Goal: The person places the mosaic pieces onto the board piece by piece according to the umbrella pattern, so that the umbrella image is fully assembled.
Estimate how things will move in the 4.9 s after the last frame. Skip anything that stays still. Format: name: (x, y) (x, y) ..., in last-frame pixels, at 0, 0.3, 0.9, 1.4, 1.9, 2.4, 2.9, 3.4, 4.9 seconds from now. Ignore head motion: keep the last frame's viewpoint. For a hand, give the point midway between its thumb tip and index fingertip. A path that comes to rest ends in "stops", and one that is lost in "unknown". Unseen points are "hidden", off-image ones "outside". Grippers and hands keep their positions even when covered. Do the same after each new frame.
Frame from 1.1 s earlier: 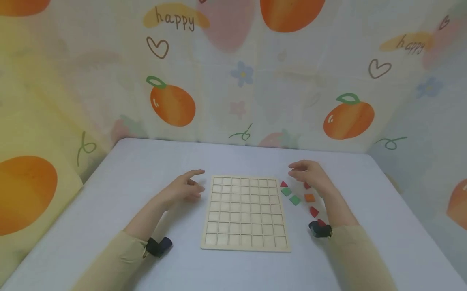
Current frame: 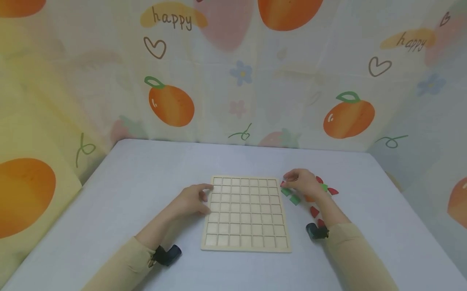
red triangle mosaic piece: (283, 184) (283, 185) (283, 185) (284, 183) (276, 178) (263, 176) (248, 181) (244, 187) (245, 190)
right hand: (278, 181) (277, 182) (277, 182) (278, 181) (272, 175) (260, 174) (246, 178) (240, 183) (241, 187)

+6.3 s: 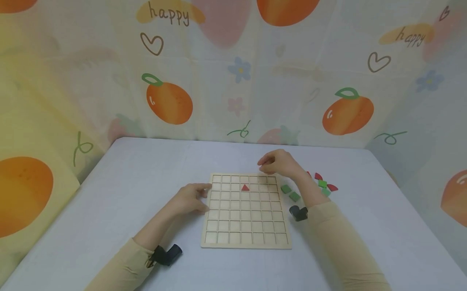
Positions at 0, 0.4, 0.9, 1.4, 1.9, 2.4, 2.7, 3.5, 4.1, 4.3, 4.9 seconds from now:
red quarter-circle mosaic piece: (318, 176) (318, 176) (318, 176) (318, 176) (317, 176) (318, 175) (318, 175) (314, 171) (299, 167) (291, 167) (268, 176)
right hand: (256, 166) (277, 156) (302, 158) (312, 169) (312, 175) (312, 176) (312, 175) (308, 169) (293, 166) (284, 166) (263, 176)

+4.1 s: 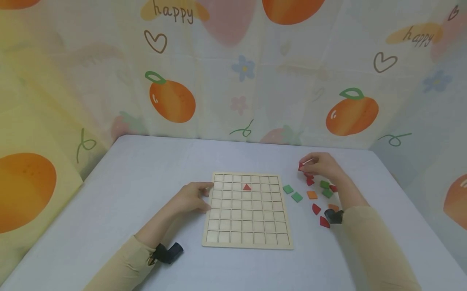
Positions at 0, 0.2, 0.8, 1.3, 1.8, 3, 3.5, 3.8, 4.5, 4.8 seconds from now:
red quarter-circle mosaic piece: (301, 167) (293, 167) (270, 176) (260, 185) (257, 189) (257, 195) stops
right hand: (295, 166) (287, 166) (265, 176) (254, 185) (250, 188) (250, 192) (250, 192) (250, 192) (252, 186) (262, 177)

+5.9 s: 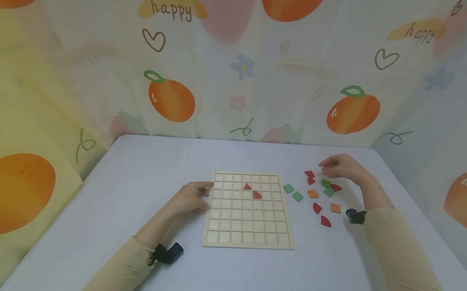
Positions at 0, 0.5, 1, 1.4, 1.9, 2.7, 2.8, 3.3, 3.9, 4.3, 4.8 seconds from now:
red quarter-circle mosaic piece: (336, 188) (336, 188) (335, 186) (335, 186) (335, 185) (326, 175) (323, 174) (307, 172) (288, 180) (279, 185) (272, 190)
right hand: (315, 169) (326, 182) (328, 187) (328, 188) (328, 188) (319, 174) (316, 172) (301, 172) (282, 179) (273, 184) (267, 189)

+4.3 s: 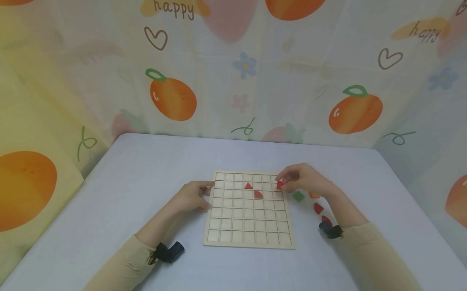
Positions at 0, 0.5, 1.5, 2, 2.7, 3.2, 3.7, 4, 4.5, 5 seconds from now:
red quarter-circle mosaic piece: (280, 184) (273, 190) (269, 199) (268, 202) stops
right hand: (274, 183) (268, 189) (263, 199) (262, 199) (263, 200) (264, 202) (264, 201) (263, 200) (273, 190) (295, 176)

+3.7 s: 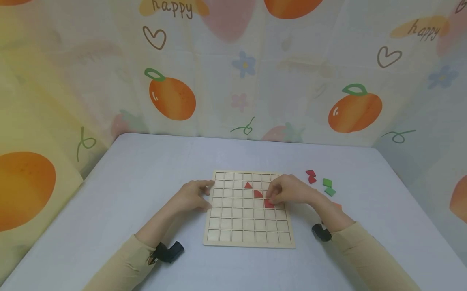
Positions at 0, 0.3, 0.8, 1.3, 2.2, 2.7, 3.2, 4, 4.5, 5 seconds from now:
green square mosaic piece: (330, 192) (330, 192) (330, 192) (330, 192) (330, 192) (329, 191) (329, 191) (328, 189) (319, 178) (306, 173)
right hand: (264, 200) (263, 199) (272, 189) (295, 175) (323, 184) (326, 192) (324, 193) (322, 187) (313, 177) (301, 172)

